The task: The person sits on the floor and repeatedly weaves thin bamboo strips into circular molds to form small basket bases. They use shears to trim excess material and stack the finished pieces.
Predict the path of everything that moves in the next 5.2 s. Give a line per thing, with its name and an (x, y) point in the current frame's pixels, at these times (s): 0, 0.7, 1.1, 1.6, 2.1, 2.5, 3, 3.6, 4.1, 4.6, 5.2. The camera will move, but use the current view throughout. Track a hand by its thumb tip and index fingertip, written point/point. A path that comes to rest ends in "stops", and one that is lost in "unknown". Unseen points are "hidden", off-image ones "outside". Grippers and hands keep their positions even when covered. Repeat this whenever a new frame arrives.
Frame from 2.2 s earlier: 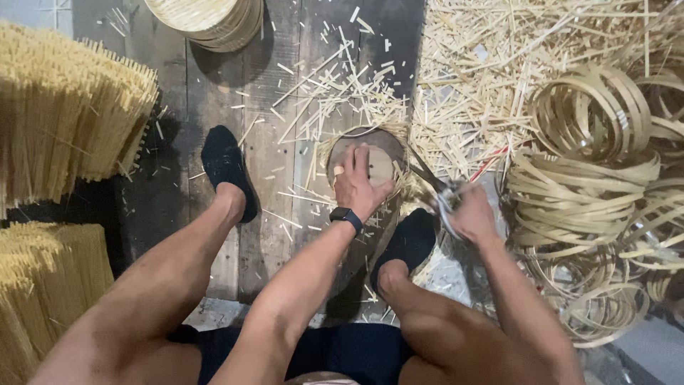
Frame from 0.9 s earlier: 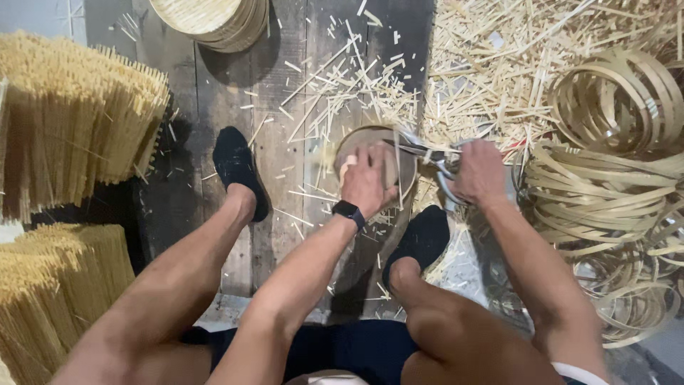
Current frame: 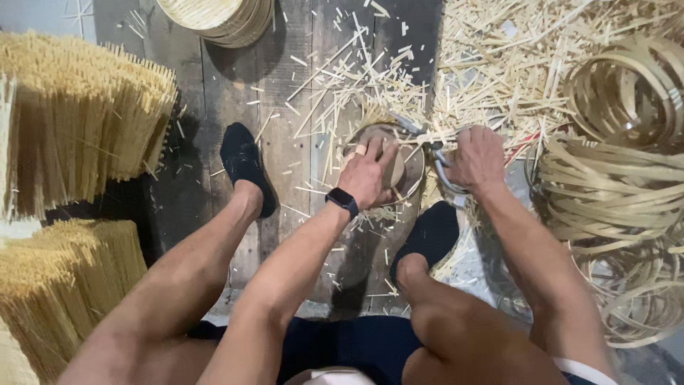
large metal shears: (433, 147) (445, 147) (440, 148) (436, 146) (430, 145) (429, 146) (430, 147) (506, 118) stops
round wooden mold: (384, 164) (380, 162) (380, 165) (381, 165) (380, 165) (381, 167) (379, 169) (386, 172) (383, 174) (388, 184) (392, 177)
round woven bamboo tray: (384, 165) (380, 164) (380, 166) (381, 166) (380, 166) (381, 168) (379, 170) (386, 173) (383, 174) (387, 184) (391, 177)
left hand: (384, 194)/(393, 142) (382, 188)/(389, 145) (397, 187)/(368, 144) (384, 193)/(386, 140) (388, 195)/(384, 139) (377, 195)/(395, 149) (369, 195)/(398, 155) (375, 140)/(349, 125) (373, 125)/(366, 126) (372, 149)/(367, 143) (357, 184)/(356, 189)
right hand: (444, 162)/(469, 149) (457, 156)/(477, 148) (456, 157)/(475, 146) (440, 167)/(472, 151) (438, 163)/(463, 141) (442, 164)/(465, 145) (432, 160)/(455, 139) (464, 154)/(492, 141) (421, 166)/(424, 163) (421, 165)/(426, 168) (426, 185)/(426, 185)

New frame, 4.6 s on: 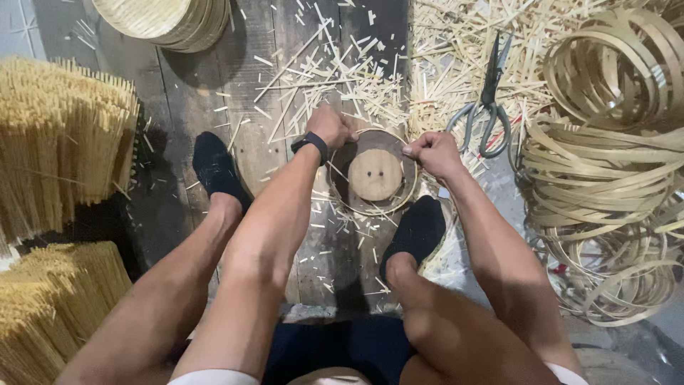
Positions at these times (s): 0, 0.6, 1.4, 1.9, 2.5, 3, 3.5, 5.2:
round wooden mold: (374, 172) (378, 165) (370, 152) (390, 167) (440, 160) (435, 165) (434, 161) (360, 143)
round woven bamboo tray: (373, 172) (375, 166) (368, 156) (376, 157) (342, 143) (228, 11) outside (78, 16)
left hand: (354, 137)/(348, 131) (343, 174)/(343, 180) (353, 183)/(354, 187) (362, 157)/(365, 143) (321, 178)/(317, 165) (256, 79)/(249, 61) (180, 13)/(189, 8) outside
right hand: (405, 149)/(412, 152) (412, 170)/(413, 170) (403, 174)/(407, 174) (392, 170)/(404, 153) (468, 173)/(451, 146) (464, 175)/(450, 152) (461, 169)/(449, 148) (408, 174)/(400, 174)

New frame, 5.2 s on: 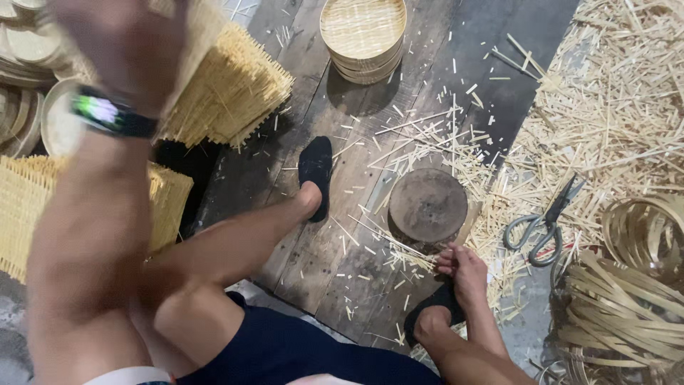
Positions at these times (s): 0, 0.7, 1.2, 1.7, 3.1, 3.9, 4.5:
square woven bamboo mat: (176, 48) (433, 211) (428, 208) (431, 199) (466, 218) stops
curved bamboo rim strip: hidden hidden hidden hidden outside outside (470, 300)
left hand: (204, 21)/outside (394, 195)/(383, 180) (392, 200)/(385, 191) (401, 235)/(400, 237) (603, 266)/(620, 267) (510, 199)/(512, 254) (484, 164)/(467, 189)
right hand: (459, 246)/(449, 244) (461, 229)/(466, 231) (458, 226)/(467, 226) (458, 220)/(468, 223) (647, 353)/outside (487, 263)/(504, 264) (594, 225)/(559, 235)

